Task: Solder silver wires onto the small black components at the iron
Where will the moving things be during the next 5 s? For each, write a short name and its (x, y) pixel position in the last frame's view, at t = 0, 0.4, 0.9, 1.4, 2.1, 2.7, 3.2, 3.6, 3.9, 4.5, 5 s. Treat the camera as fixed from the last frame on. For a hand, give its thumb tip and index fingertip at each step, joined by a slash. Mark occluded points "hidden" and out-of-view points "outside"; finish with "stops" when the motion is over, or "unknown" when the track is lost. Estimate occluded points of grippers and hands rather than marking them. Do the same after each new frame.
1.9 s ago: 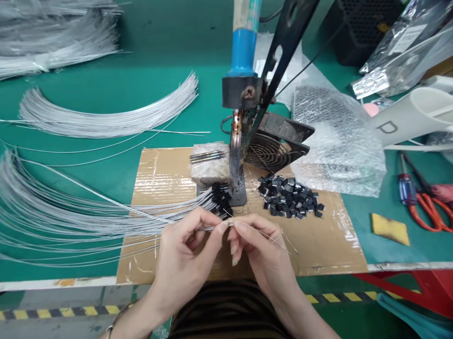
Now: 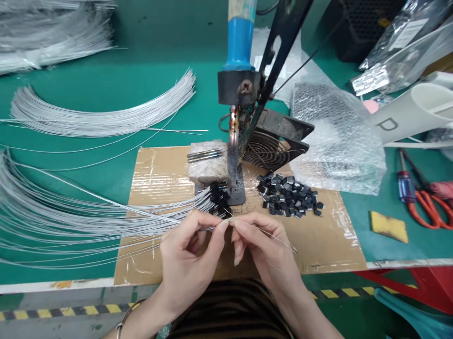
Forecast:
thin silver wires: (120, 206) (121, 206) (120, 207) (121, 207) (124, 205) (125, 205) (125, 197) (127, 190) (128, 187) stops
short solder wire: (269, 234) (265, 239) (300, 242) (308, 235) (273, 231) (271, 234) (272, 240) (273, 233) (276, 226) stops
small black component: hidden hidden (271, 207) (272, 219) (235, 219) (234, 220) (229, 208) (233, 195) (233, 192) stops
left hand: (222, 226)/(221, 232) (225, 225)/(224, 229) (220, 219)/(220, 221) (219, 221)/(221, 222) (226, 221)/(226, 230) (227, 221)/(229, 228) (225, 209)/(226, 214) (224, 199)/(225, 203) (225, 195)/(226, 199) stops
right hand: (236, 222)/(232, 229) (236, 223)/(232, 224) (276, 212)/(276, 209) (272, 217)/(275, 215) (239, 214)/(236, 213) (244, 213)/(232, 212) (252, 216)/(251, 227) (248, 208)/(256, 224) (248, 204)/(257, 217) stops

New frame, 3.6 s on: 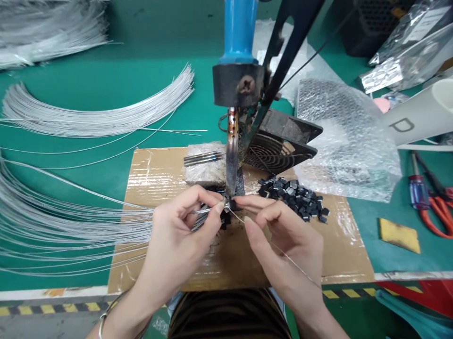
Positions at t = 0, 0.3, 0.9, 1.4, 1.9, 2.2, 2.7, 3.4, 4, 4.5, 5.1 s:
thin silver wires: (115, 200) (116, 197) (115, 194) (113, 194) stops
right hand: (248, 218)/(257, 237) (248, 214)/(259, 230) (249, 215)/(259, 231) (249, 215)/(259, 232) (248, 215)/(257, 232) (247, 216)/(255, 230) (246, 216)/(255, 232) (246, 215)/(254, 233) (246, 214)/(252, 233) (244, 218)/(249, 232) (243, 218)/(247, 231)

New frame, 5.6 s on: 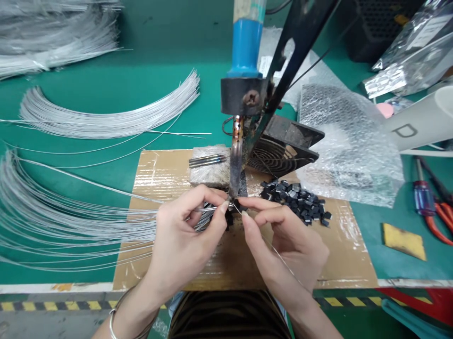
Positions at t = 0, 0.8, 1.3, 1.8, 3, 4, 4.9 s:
thin silver wires: (122, 191) (119, 192) (119, 192) (120, 192) (119, 192) (98, 216) hidden
short solder wire: (273, 248) (272, 247) (272, 246) (271, 247) (270, 247) (357, 233) (340, 227)
left hand: (223, 206)/(227, 211) (223, 206)/(228, 213) (223, 206)/(226, 214) (224, 206)/(227, 213) (222, 208)/(228, 214) (199, 215)/(206, 215) (166, 130)/(177, 131)
right hand: (244, 221)/(249, 230) (245, 220)/(249, 229) (245, 221)/(248, 229) (245, 220)/(248, 229) (243, 220)/(245, 226) (395, 230)/(336, 211) (359, 216)/(320, 213)

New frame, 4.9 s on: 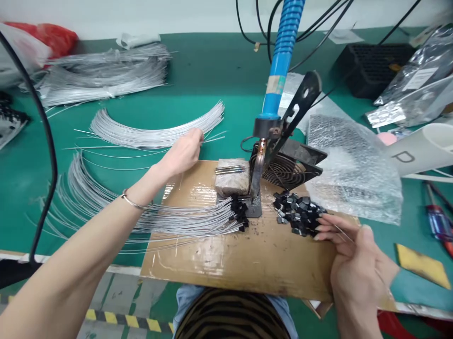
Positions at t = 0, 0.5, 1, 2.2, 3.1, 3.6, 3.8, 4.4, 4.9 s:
short solder wire: (348, 236) (350, 247) (270, 266) (288, 261) (282, 255) (289, 241) (290, 254) (285, 253) (281, 249)
thin silver wires: (145, 147) (118, 175) (145, 223) (160, 226) (161, 213) (165, 211) (167, 211) stops
left hand: (198, 144)/(205, 145) (181, 179)/(178, 186) (204, 238)/(209, 242) (203, 239)/(221, 245) (245, 241)/(242, 254) (239, 231)/(235, 239) (240, 231)/(236, 237) (242, 229)/(241, 236) (241, 230)/(240, 242)
right hand: (364, 226)/(330, 223) (368, 241)/(328, 233) (234, 248)/(236, 262) (255, 247)/(259, 262) (246, 242)/(255, 257) (294, 224)/(261, 229) (262, 229)/(250, 229) (253, 230)/(247, 228) (251, 232)/(246, 229)

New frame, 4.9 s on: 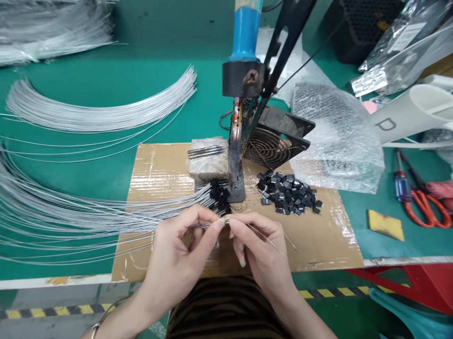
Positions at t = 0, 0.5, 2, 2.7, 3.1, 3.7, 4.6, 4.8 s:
short solder wire: (265, 236) (267, 236) (280, 248) (277, 243) (268, 236) stops
right hand: (231, 222)/(226, 219) (234, 224)/(229, 225) (250, 220)/(234, 217) (245, 221)/(230, 218) (235, 223)/(230, 227) (236, 221)/(231, 226) stops

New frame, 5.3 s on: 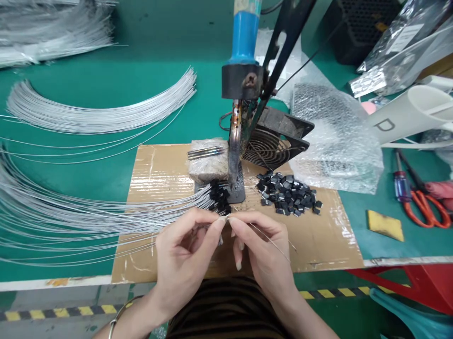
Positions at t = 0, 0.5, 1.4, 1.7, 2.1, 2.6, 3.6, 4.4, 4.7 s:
short solder wire: (266, 236) (268, 237) (271, 236) (267, 238) (297, 240) (302, 237) (275, 237) (262, 226) (271, 234)
thin silver wires: (122, 215) (123, 215) (124, 214) (125, 214) (124, 214) (125, 213) (130, 210) (130, 205) (132, 202)
small black component: hidden hidden hidden hidden (268, 199) (260, 209) (234, 221) (233, 211) (232, 203)
left hand: (220, 221)/(222, 228) (220, 226)/(223, 228) (223, 229)/(226, 231) (223, 226)/(226, 228) (222, 219)/(223, 220) (222, 220)/(225, 223) (226, 224)/(228, 232) (223, 213)/(226, 218) (223, 206)/(224, 212)
right hand: (232, 222)/(227, 222) (234, 224)/(230, 224) (239, 224)/(234, 228) (237, 222)/(233, 224) (266, 201)/(270, 199) (263, 209)/(265, 207) (237, 215)/(231, 215) (264, 214)/(252, 198) (263, 213)/(263, 231)

